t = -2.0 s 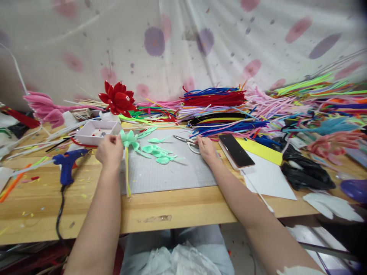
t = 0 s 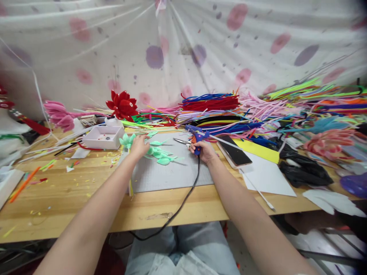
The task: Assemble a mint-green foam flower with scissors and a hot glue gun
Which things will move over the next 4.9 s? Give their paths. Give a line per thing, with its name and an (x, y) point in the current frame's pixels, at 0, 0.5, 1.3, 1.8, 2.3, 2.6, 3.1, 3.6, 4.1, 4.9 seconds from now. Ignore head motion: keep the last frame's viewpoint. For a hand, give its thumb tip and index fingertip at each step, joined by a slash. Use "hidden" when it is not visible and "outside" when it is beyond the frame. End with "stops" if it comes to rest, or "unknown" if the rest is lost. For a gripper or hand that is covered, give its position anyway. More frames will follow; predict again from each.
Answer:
blue hot glue gun: (198, 136) (197, 137) (184, 134) (183, 136) (184, 135) (182, 137) (180, 137) (180, 137) (180, 137) (186, 133)
mint-green petal: (156, 144) (156, 145) (155, 148) (145, 147) (144, 147) (144, 146) (153, 148) (154, 146) (143, 145) (147, 147)
left hand: (148, 143)/(150, 138) (154, 140)/(157, 139) (164, 147)/(162, 145) (153, 141)/(149, 150) (152, 142)/(149, 149) (153, 142)/(149, 148) (156, 143)/(155, 149) (155, 142)/(153, 148) (148, 138)/(149, 146) (150, 144)/(151, 146)
right hand: (194, 145)/(191, 143) (193, 148)/(190, 142) (176, 141)/(178, 141) (178, 142)/(179, 140) (182, 142)/(183, 138) (184, 147)/(189, 147) (154, 148)/(155, 154) (156, 146)/(156, 151) (182, 150)/(184, 155) (182, 141)/(182, 141)

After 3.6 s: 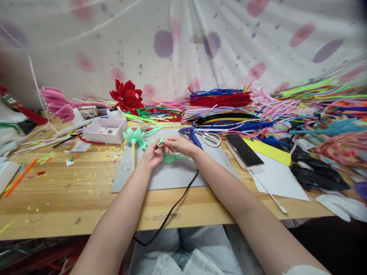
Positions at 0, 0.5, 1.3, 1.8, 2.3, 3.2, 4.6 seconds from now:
blue hot glue gun: (190, 134) (190, 134) (197, 129) (189, 137) stops
mint-green petal: (161, 142) (149, 141) stops
left hand: (161, 138)/(159, 144) (154, 133)/(155, 141) (155, 140)/(157, 142) stops
right hand: (164, 142)/(162, 147) (191, 148)/(191, 153) (191, 138)/(190, 138) (183, 143)/(187, 149) (182, 143)/(186, 150) stops

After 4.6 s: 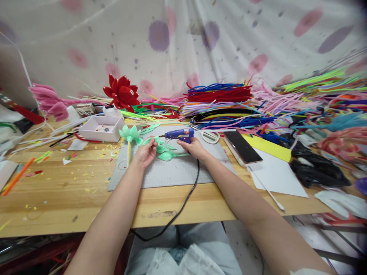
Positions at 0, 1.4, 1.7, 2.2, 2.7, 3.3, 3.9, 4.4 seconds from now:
blue hot glue gun: (182, 134) (182, 134) (182, 134) (182, 134) (181, 134) (181, 134) (187, 130) (190, 130)
left hand: (153, 139)/(153, 138) (152, 139)/(152, 138) (151, 139)/(152, 138) (151, 139)/(152, 137) (152, 139)/(152, 138) (153, 139)/(152, 137) (151, 138)/(151, 137) (145, 135)/(145, 133)
right hand: (177, 141)/(184, 146) (177, 140)/(180, 142) (178, 140)/(181, 143) (178, 140)/(183, 145) (177, 141)/(184, 146) (176, 140)/(181, 144) (182, 136)/(188, 142) (186, 136)/(191, 134)

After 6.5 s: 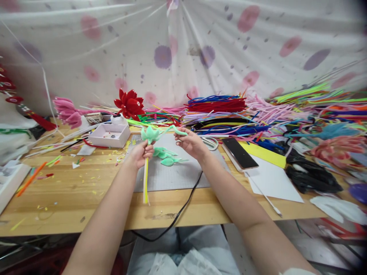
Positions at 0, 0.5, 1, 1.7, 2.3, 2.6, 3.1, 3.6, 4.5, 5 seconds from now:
mint-green flower with yellow stem: (150, 135) (157, 139) (158, 138) (159, 140) (160, 140) (161, 139) (159, 139) (157, 137) (159, 140) (158, 141)
mint-green petal: (179, 132) (177, 128) (170, 134) (167, 135) (167, 136) (166, 137) (165, 136) (165, 137) (164, 142) (163, 142)
left hand: (148, 140)/(152, 141) (158, 145)/(161, 144) (159, 143)/(164, 145) (160, 141)/(167, 144) (159, 138)/(170, 147) (166, 140)/(170, 149) unknown
right hand: (179, 137)/(178, 131) (176, 129)/(176, 129) (170, 134)/(173, 133) (165, 137)/(170, 134) (164, 137)/(169, 135) (164, 138)/(167, 136) (165, 139)/(166, 134) (164, 139)/(165, 135) (164, 140)/(168, 135) (162, 131)/(164, 133)

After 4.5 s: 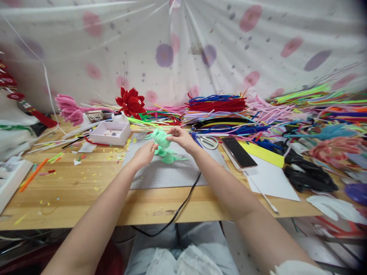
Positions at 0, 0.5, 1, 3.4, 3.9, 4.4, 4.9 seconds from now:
mint-green flower with yellow stem: (160, 138) (159, 139) (147, 135) hidden (162, 142) stops
mint-green petal: (165, 140) (164, 140) (153, 135) hidden (167, 145) (167, 147) (166, 143)
left hand: (157, 145)/(157, 151) (154, 146)/(153, 151) (144, 139)/(147, 145) unknown
right hand: (165, 138)/(169, 134) (163, 130)/(165, 131) (167, 144)/(175, 149) (179, 148)/(177, 149) (169, 157)/(172, 145) (169, 156)/(170, 149) (170, 144)/(168, 142)

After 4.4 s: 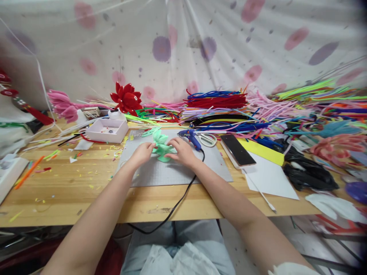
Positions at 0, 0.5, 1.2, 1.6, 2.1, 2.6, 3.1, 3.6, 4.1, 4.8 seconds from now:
mint-green flower with yellow stem: (160, 141) (159, 140) (157, 137) (154, 135) (146, 132) (151, 134) stops
mint-green petal: (164, 144) (163, 140) (161, 136) (159, 135) hidden hidden hidden hidden hidden hidden
mint-green petal: hidden hidden hidden hidden (164, 145) (167, 140) (169, 139) (160, 141) (138, 141) (147, 143)
left hand: (155, 144)/(157, 150) (155, 142)/(156, 148) (155, 141)/(154, 148) (152, 138)/(152, 146) (145, 137)/(151, 139) (153, 141)/(156, 141) (158, 143)/(157, 141) (155, 139)/(154, 135) (147, 138)/(143, 136) (155, 143)/(151, 141)
right hand: (165, 153)/(167, 147) (166, 142)/(165, 139) (164, 137)/(163, 134) (165, 135)/(165, 131) (169, 146)/(170, 148) (173, 144)/(173, 144) (175, 141)/(174, 141) (166, 142)/(164, 142) (187, 149)/(189, 152) (187, 137)/(187, 141)

